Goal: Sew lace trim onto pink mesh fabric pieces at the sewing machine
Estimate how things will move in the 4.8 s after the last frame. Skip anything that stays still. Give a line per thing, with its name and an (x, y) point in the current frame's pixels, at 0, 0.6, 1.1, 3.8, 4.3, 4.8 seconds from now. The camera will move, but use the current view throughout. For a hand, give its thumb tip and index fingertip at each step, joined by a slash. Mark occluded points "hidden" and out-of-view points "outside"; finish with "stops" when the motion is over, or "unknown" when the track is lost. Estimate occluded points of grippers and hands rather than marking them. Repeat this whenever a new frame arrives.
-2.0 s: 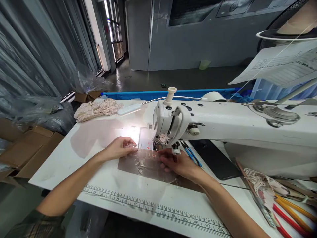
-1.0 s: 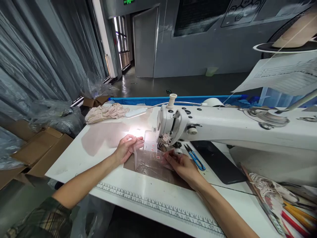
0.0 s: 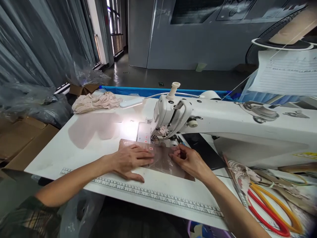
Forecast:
pink mesh fabric piece: (154, 157) (136, 155) (139, 154) (130, 151) stops
tied bundle of beige fabric and lace: (298, 186) (298, 186) (298, 186) (313, 229) (226, 199) (213, 194)
left hand: (144, 182)/(156, 164) (137, 145)/(141, 143) (136, 147)/(132, 133) unknown
right hand: (169, 153)/(171, 151) (143, 146)/(138, 147) (155, 156)/(147, 150) outside/(271, 187) (237, 234)/(250, 201) (235, 233)/(246, 230)

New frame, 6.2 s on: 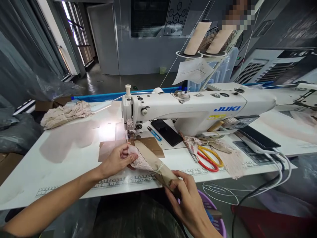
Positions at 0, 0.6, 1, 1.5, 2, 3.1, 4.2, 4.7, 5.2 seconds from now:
pink mesh fabric piece: (110, 149) (110, 149) (110, 149) (110, 149) (110, 149) (110, 149) (119, 148) stops
tied bundle of beige fabric and lace: (153, 165) (158, 157) (157, 159) (158, 158) (159, 158) (162, 155) hidden hidden hidden
left hand: (140, 156)/(137, 153) (150, 159)/(142, 137) (148, 148)/(139, 132) (154, 149)/(145, 135) (157, 147)/(147, 134) (122, 145)/(125, 140) (112, 146)/(113, 141) (116, 149)/(119, 143) (113, 149)/(119, 140)
right hand: (171, 184)/(173, 188) (163, 173)/(169, 176) (160, 174)/(169, 173) (164, 172)/(170, 171) (164, 172)/(170, 172) (171, 167)/(174, 172) (170, 148)/(165, 140) unknown

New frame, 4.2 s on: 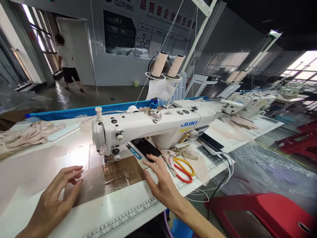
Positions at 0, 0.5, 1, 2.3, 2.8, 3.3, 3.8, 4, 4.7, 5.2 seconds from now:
pink mesh fabric piece: (89, 185) (94, 182) (95, 181) (86, 182) (90, 180) (87, 183) (87, 184) (88, 183) (87, 182) (94, 182)
left hand: (81, 181)/(83, 174) (87, 183)/(91, 172) (84, 184)/(91, 169) (90, 183)/(94, 171) (92, 186)/(94, 177) (88, 206)/(91, 207) (88, 210)/(92, 208) (89, 209)/(92, 207) (88, 213)/(92, 203) (101, 175)/(101, 167)

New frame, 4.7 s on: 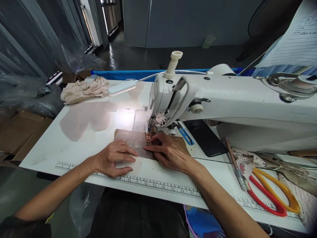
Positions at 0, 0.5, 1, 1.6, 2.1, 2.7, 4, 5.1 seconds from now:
pink mesh fabric piece: (135, 143) (140, 146) (140, 145) (139, 144) (140, 145) (140, 144) (144, 141) (143, 137)
left hand: (132, 167)/(137, 162) (144, 142)/(145, 135) (145, 138)/(147, 129) (145, 139)/(147, 129) (146, 139)/(147, 130) (147, 137)/(147, 129) (141, 146)/(141, 146) (142, 147)/(141, 149)
right hand: (154, 150)/(143, 149) (154, 148)/(144, 148) (155, 145)/(146, 141) (157, 144)/(146, 140) (158, 145)/(146, 141) (157, 145)/(146, 139) (158, 139)/(150, 132) (157, 143)/(148, 135)

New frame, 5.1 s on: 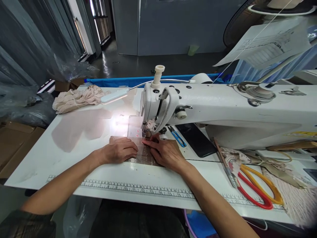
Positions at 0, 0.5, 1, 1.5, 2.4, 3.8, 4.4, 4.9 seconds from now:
pink mesh fabric piece: (138, 142) (138, 141) (138, 140) (133, 135) (131, 128) (130, 120) (128, 118) (127, 92)
left hand: (137, 153)/(136, 155) (136, 154)/(136, 156) (136, 156)/(137, 157) (132, 162)/(135, 158) (138, 158)/(142, 143) (139, 151)/(139, 137) (140, 142)/(141, 133) (137, 99)/(135, 102)
right hand: (152, 147)/(142, 140) (151, 146)/(142, 139) (150, 148)/(141, 145) (152, 147)/(142, 143) (151, 146)/(143, 139) (160, 136)/(153, 140) (158, 141)/(153, 139) (159, 143)/(155, 142)

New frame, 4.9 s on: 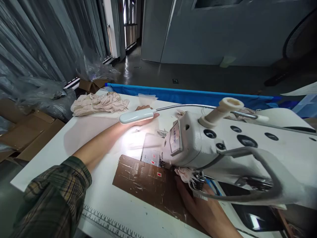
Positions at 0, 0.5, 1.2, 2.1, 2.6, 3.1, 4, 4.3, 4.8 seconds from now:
pink mesh fabric piece: hidden hidden (40, 157) (40, 157) (65, 149) (60, 150) outside outside outside
left hand: (158, 115)/(153, 117) (154, 132)/(150, 130) (86, 122)/(89, 118) unknown
right hand: (178, 180)/(172, 175) (179, 177)/(172, 171) (176, 173)/(171, 164) (176, 174)/(170, 164) (174, 175)/(168, 166) unknown

